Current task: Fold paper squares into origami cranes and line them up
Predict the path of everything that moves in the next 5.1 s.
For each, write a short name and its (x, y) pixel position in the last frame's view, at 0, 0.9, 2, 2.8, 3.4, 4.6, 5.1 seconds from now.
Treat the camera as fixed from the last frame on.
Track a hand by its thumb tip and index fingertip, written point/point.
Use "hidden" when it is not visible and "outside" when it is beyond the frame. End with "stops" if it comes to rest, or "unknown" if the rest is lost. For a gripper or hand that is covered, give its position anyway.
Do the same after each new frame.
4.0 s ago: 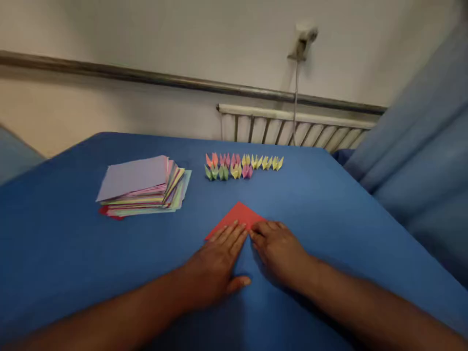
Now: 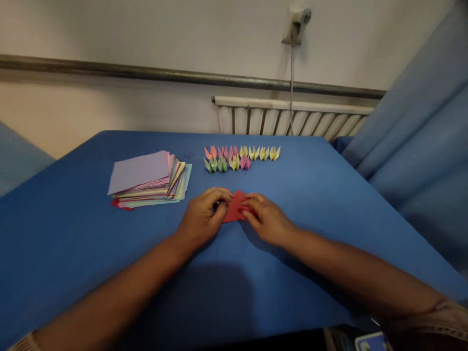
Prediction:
red paper square: (235, 209) (241, 207) (239, 208) (240, 208) (243, 206) (229, 188) (233, 190)
right hand: (244, 212)/(239, 206) (252, 186)/(251, 187) (241, 202)/(232, 189) (258, 194)/(250, 184) (256, 182)/(250, 181) (244, 190)/(245, 182) (248, 187)/(256, 165)

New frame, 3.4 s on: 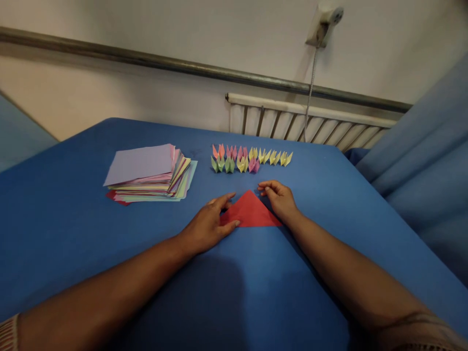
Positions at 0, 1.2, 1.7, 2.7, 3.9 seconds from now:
red paper square: (249, 213) (237, 192) (240, 194) (239, 195) (239, 200)
left hand: (239, 222)/(236, 196) (226, 196)/(220, 191) (219, 197)/(222, 186) (222, 201)/(216, 207) (243, 247)/(233, 208)
right hand: (265, 188)/(259, 186) (253, 196)/(254, 186) (258, 192)/(267, 169) (257, 197)/(255, 199) (254, 201)/(253, 189)

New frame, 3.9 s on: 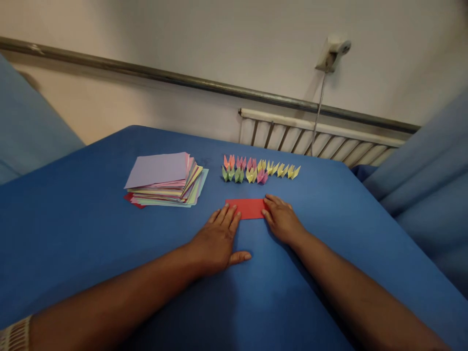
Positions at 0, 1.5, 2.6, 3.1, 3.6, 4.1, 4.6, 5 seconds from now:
left hand: (251, 257)/(242, 216) (258, 243)/(250, 206) (242, 227)/(249, 216) (241, 226)/(248, 215) (241, 226)/(248, 216) (239, 224)/(243, 212) stops
right hand: (262, 211)/(262, 198) (252, 221)/(248, 202) (259, 215)/(267, 197) (260, 215)/(266, 207) (258, 215)/(263, 202) (258, 216)/(265, 204) (257, 214)/(264, 194) (262, 208)/(265, 190)

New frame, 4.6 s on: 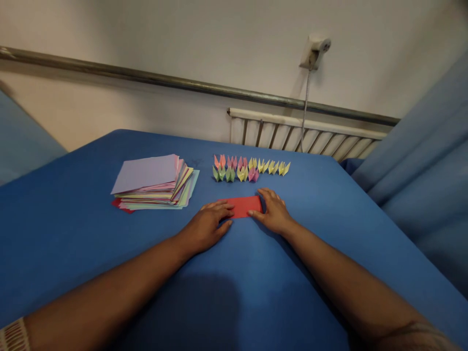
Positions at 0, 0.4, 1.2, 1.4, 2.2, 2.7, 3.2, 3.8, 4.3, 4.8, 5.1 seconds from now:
red paper square: (242, 207) (242, 206) (245, 221) (244, 209) (245, 211) (238, 207) (244, 205) (239, 210) stops
left hand: (230, 224)/(236, 216) (230, 221)/(236, 215) (232, 222)/(235, 225) (226, 217)/(230, 220) (226, 220)/(233, 216) (226, 213)/(219, 208) (247, 245)/(247, 208) (242, 248)/(232, 210) (242, 242)/(227, 204) (247, 244)/(239, 209) (246, 245)/(244, 212)
right hand: (250, 212)/(256, 193) (254, 207)/(257, 189) (252, 210)/(246, 194) (260, 213)/(250, 188) (262, 216)/(255, 207) (254, 210)/(259, 205) (232, 248)/(228, 215) (237, 238)/(246, 206) (243, 221)/(253, 198) (245, 215)/(249, 198) (246, 216)/(249, 195)

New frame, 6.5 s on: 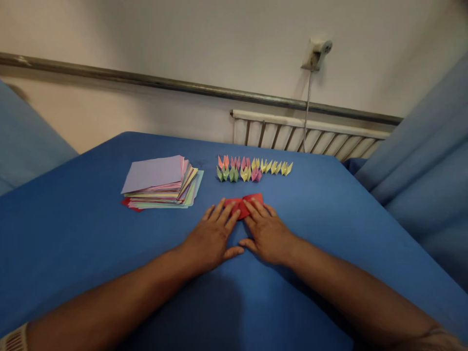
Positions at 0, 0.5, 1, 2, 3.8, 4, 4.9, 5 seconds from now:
red paper square: (242, 207) (242, 206) (248, 206) (241, 205) (238, 197) (240, 194) (238, 210) (238, 210)
left hand: (243, 249)/(235, 212) (250, 263)/(243, 223) (245, 229)/(242, 207) (231, 212)/(229, 197) (224, 196)/(225, 192) (225, 196)/(224, 193) (239, 214)/(238, 205) (239, 214)/(239, 205)
right hand: (240, 242)/(242, 211) (244, 243)/(242, 216) (260, 208)/(261, 201) (252, 209)/(259, 196) (252, 201)/(249, 195) unknown

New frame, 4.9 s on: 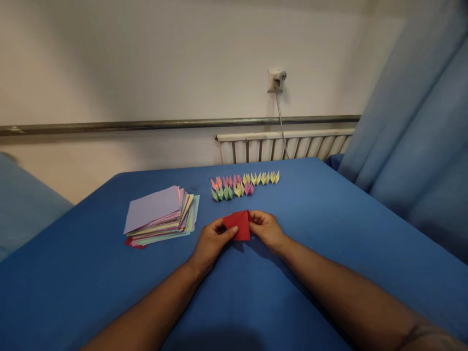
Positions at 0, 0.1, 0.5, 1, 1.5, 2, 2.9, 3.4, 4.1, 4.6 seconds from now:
red paper square: (238, 225) (239, 225) (238, 226) (239, 226) (239, 227) (241, 223) (242, 221) (238, 227) (246, 239) (244, 244)
left hand: (240, 229)/(238, 221) (240, 228)/(239, 221) (239, 228)/(238, 222) (237, 227)/(241, 220) (241, 230)/(229, 208) (239, 226)/(236, 229) (237, 225)/(233, 232) (234, 222)/(233, 225) (241, 230)/(238, 237) (241, 229)/(238, 233)
right hand: (243, 223)/(247, 224) (243, 223)/(247, 224) (243, 224)/(245, 222) (244, 225)/(246, 224) (244, 225)/(239, 224) (244, 224)/(246, 223) (249, 215)/(248, 220) (243, 223)/(244, 228) (248, 218)/(255, 231) (242, 227)/(245, 233)

